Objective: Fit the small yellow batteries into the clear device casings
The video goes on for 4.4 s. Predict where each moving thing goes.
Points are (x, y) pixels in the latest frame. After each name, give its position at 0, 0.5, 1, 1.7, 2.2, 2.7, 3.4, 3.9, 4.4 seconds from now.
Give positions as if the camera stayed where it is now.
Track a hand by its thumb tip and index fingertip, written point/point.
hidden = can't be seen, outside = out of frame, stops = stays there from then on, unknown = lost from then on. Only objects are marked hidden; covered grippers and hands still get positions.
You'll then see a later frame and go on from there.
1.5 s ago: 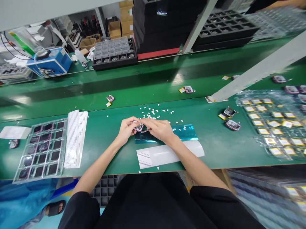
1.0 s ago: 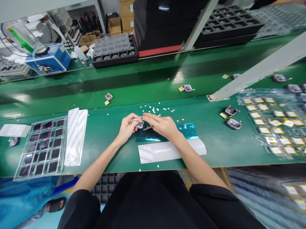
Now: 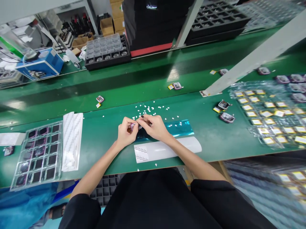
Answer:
small purple-rimmed casing with yellow battery: (132, 127) (140, 129) (137, 156) (138, 150) (151, 154) (150, 154) (150, 156) (151, 141) (150, 141)
metal tweezers: (145, 119) (164, 118) (164, 144) (166, 142) (170, 146) (166, 146) (173, 151) (167, 132) (166, 132)
left hand: (139, 124)/(135, 125) (142, 127)/(142, 128) (139, 155)/(141, 154) (140, 148)/(140, 148) (155, 161)/(155, 146) (154, 161)/(154, 147) (152, 156)/(154, 152) (150, 139)/(153, 137) (148, 138)/(153, 136)
right hand: (136, 120)/(140, 126) (162, 114)/(151, 121) (158, 141)/(156, 152) (163, 139)/(161, 152) (169, 140)/(158, 150) (167, 139)/(156, 150) (169, 146)/(157, 150) (162, 130)/(156, 130) (161, 132)/(155, 130)

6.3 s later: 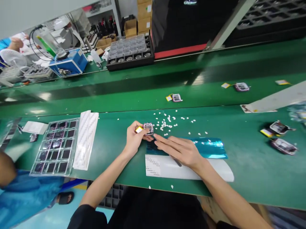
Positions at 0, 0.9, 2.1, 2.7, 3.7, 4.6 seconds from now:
small purple-rimmed casing with yellow battery: (148, 128) (153, 127) (115, 106) stops
small purple-rimmed casing with yellow battery: (176, 98) (176, 98) (163, 101) (157, 137) (156, 137) (155, 134)
metal tweezers: (172, 156) (176, 144) hidden (176, 141) (175, 142) (171, 142)
left hand: (153, 127)/(144, 128) (154, 128)/(148, 122) (165, 102)/(165, 102) (162, 138)/(161, 134) (163, 135)/(163, 133) (159, 130)/(158, 131)
right hand: (162, 145)/(152, 143) (165, 141)/(158, 137) (191, 137)/(180, 132) (166, 137)/(164, 135) (168, 134)/(161, 131) (171, 134)/(160, 131)

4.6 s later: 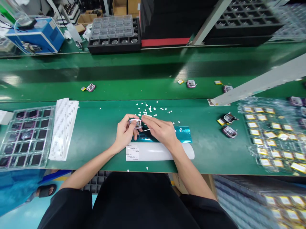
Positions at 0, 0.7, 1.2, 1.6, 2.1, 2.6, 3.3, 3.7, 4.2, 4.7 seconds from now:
small purple-rimmed casing with yellow battery: (136, 123) (136, 127) (138, 130) (140, 129) (137, 126) (136, 127) (139, 129) (139, 145) (134, 157) (133, 157)
metal tweezers: (149, 130) (147, 133) (152, 123) (154, 122) (148, 131) (148, 134) (156, 121) (168, 133) (156, 148) (155, 149)
left hand: (137, 118)/(138, 119) (139, 123)/(135, 123) (142, 128)/(139, 127) (141, 125)/(138, 125) (137, 123)/(140, 122) (138, 122)/(138, 122) (141, 127)/(141, 125) (139, 143)/(142, 142) (133, 158)/(139, 155) (132, 158)/(137, 153)
right hand: (149, 122)/(140, 120) (145, 125)/(135, 120) (139, 123)/(139, 128) (142, 122)/(141, 128) (144, 125)/(138, 123) (145, 125)/(136, 123) (141, 125)/(141, 127) (164, 123)/(153, 135) (150, 144)/(151, 158) (151, 147)/(155, 161)

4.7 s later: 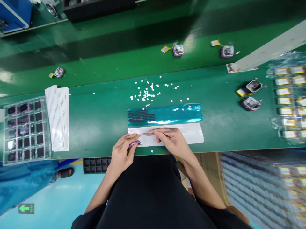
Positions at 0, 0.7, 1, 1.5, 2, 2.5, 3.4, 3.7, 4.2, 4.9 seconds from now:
small purple-rimmed casing with yellow battery: (134, 143) (143, 141) (145, 142) (144, 142) (146, 143) (146, 143) (147, 142) (147, 145) (151, 130) (150, 125)
metal tweezers: (159, 132) (167, 134) (168, 134) (166, 135) (164, 135) (168, 136) (171, 137) (171, 139) (174, 116) (169, 118)
left hand: (135, 143)/(140, 138) (147, 148)/(148, 134) (149, 149)/(149, 134) (148, 149)/(149, 135) (148, 149)/(149, 135) (149, 148)/(149, 133) (146, 144)/(149, 132) (145, 144)/(150, 136) (147, 126)/(151, 126) (145, 122)/(151, 123)
right hand: (154, 131)/(160, 145) (162, 130)/(150, 136) (164, 130)/(150, 136) (164, 130)/(149, 138) (166, 130)/(151, 136) (167, 131)/(152, 137) (167, 132)/(152, 137) (168, 136)/(153, 141) (168, 115)/(161, 115) (165, 117)/(158, 114)

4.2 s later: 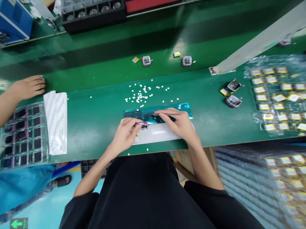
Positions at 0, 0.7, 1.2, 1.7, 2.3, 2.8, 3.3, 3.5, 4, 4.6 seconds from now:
small purple-rimmed casing with yellow battery: (142, 125) (142, 122) (112, 92) (109, 93) (107, 94) (111, 94) (110, 91) (114, 93) (75, 75) (75, 75)
small purple-rimmed casing with yellow battery: (146, 60) (146, 60) (146, 60) (146, 60) (146, 60) (146, 60) (146, 60) (146, 60) (146, 60) (140, 95)
metal tweezers: (165, 114) (160, 116) (145, 92) (140, 112) (141, 115) (143, 112) (144, 108) (147, 107) hidden hidden
left hand: (141, 125)/(145, 125) (140, 122)/(145, 123) (120, 97)/(122, 96) (123, 97)/(121, 100) (124, 99)/(120, 104) (127, 100)/(124, 103) (127, 99)/(124, 100) (120, 96)/(115, 92) (116, 66)/(119, 63) (136, 87)/(130, 83)
right hand: (160, 114)/(153, 114) (157, 115)/(151, 113) (143, 94)/(134, 88) (135, 112)/(127, 110) (135, 114)/(128, 113) (137, 113)/(128, 111) (139, 109)/(130, 103) (141, 105)/(131, 101) (138, 105)/(133, 102) (143, 99)/(137, 92)

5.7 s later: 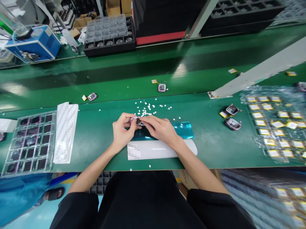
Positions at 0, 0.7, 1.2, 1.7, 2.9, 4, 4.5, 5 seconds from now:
small purple-rimmed casing with yellow battery: (136, 122) (139, 126) (137, 123) (136, 124) (135, 133) (131, 152) (141, 151) (140, 152)
metal tweezers: hidden hidden hidden hidden (168, 123) (159, 148) (161, 149) (161, 149)
left hand: (137, 119)/(135, 118) (142, 122)/(143, 121) (140, 121)/(138, 118) (139, 121)/(137, 122) (137, 130)/(139, 131) (132, 154)/(136, 153) (144, 159)/(147, 148) (144, 160)/(147, 149)
right hand: (145, 121)/(139, 119) (149, 119)/(142, 117) (148, 119)/(141, 119) (146, 123)/(138, 120) (168, 115)/(155, 124) (153, 146)/(152, 155) (157, 145)/(149, 150) (156, 146)/(148, 150)

